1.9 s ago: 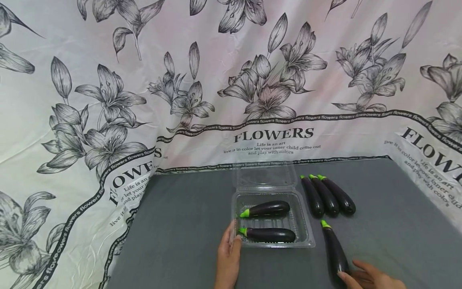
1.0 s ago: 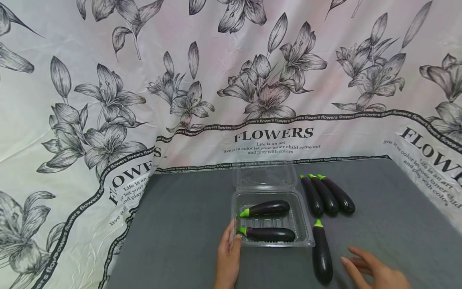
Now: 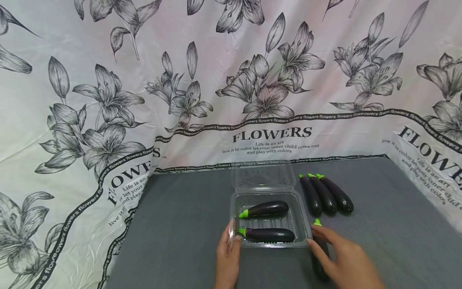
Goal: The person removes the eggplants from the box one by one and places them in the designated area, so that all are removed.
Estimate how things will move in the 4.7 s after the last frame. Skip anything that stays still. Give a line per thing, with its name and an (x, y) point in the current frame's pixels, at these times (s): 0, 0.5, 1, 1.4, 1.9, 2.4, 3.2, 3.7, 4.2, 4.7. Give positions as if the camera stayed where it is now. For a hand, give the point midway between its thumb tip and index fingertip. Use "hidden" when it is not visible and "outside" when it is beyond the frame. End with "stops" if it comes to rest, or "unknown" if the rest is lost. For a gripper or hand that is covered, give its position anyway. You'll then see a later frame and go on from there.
dark purple eggplant: (267, 234) (267, 234) (267, 234) (267, 234) (265, 235) (264, 232) (264, 230) (264, 228) (267, 225) (274, 220)
right hand: (310, 233) (300, 233) (291, 233) (282, 235) (276, 237) (274, 231) (275, 228) (275, 226) (280, 226) (286, 224)

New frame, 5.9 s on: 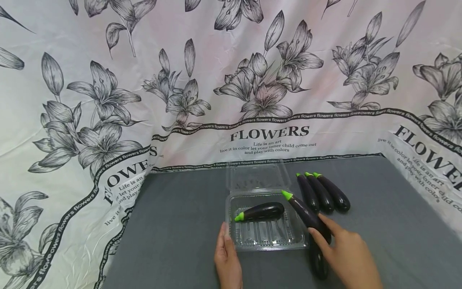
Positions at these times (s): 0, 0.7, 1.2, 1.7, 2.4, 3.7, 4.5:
dark purple eggplant: (308, 216) (328, 219) (337, 226) (342, 234) (346, 240) stops
right hand: (316, 220) (336, 224) (346, 232) (351, 244) (354, 252) stops

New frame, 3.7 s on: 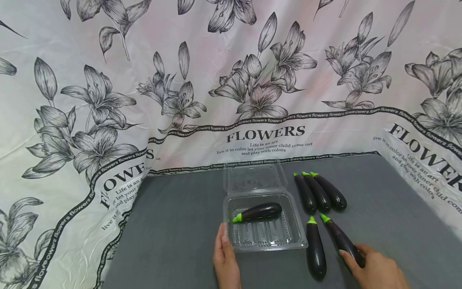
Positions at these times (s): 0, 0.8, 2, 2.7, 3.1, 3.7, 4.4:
right hand: (353, 253) (350, 252) (276, 215) (262, 212) (264, 213) stops

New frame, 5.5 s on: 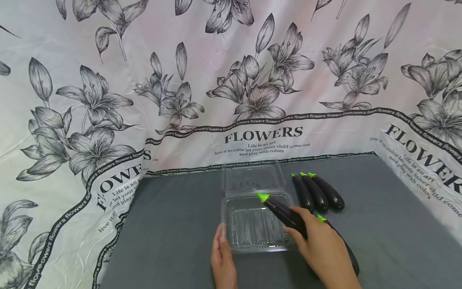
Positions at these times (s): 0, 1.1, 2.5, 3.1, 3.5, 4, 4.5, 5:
dark purple eggplant: (284, 214) (316, 215) (356, 224) (361, 233) (360, 236) (359, 237) (358, 238) (354, 240)
right hand: (291, 218) (321, 219) (364, 236) (373, 249) (374, 254) (373, 256) (372, 255) (368, 251)

